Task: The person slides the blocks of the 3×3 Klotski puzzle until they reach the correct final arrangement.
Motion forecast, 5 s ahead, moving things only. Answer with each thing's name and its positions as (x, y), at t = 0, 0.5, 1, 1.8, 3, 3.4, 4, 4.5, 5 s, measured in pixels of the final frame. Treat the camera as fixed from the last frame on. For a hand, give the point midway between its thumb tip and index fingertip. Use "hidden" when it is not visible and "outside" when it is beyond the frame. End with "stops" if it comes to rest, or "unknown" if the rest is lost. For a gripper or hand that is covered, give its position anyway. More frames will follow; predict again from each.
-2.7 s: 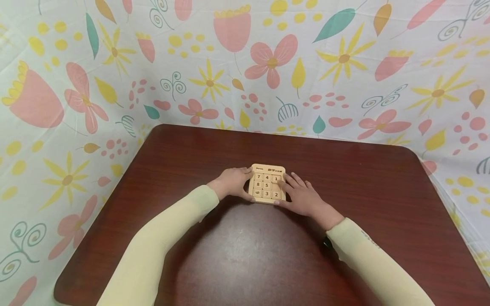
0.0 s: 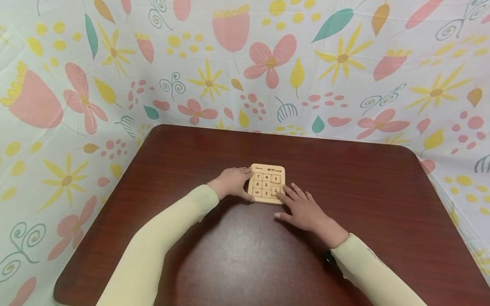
wooden tile number 3: (266, 193) (266, 193) (266, 193) (266, 193) (267, 194) (270, 194) (273, 195) stops

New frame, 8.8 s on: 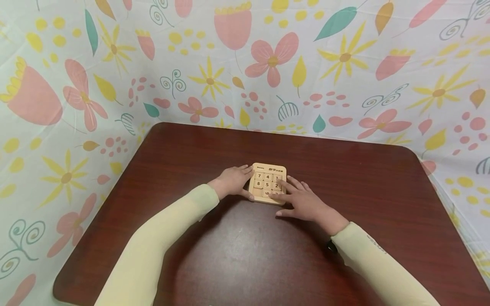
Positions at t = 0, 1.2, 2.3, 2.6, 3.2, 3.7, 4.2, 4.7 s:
right hand: (281, 206) (272, 195) (270, 199) (270, 200) unknown

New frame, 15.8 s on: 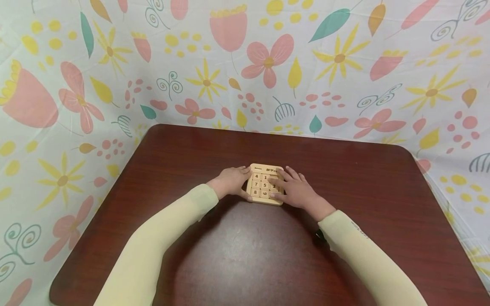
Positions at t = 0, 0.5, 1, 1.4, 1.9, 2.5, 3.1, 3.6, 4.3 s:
right hand: (278, 187) (278, 186) (283, 192) (283, 196) (283, 198) unknown

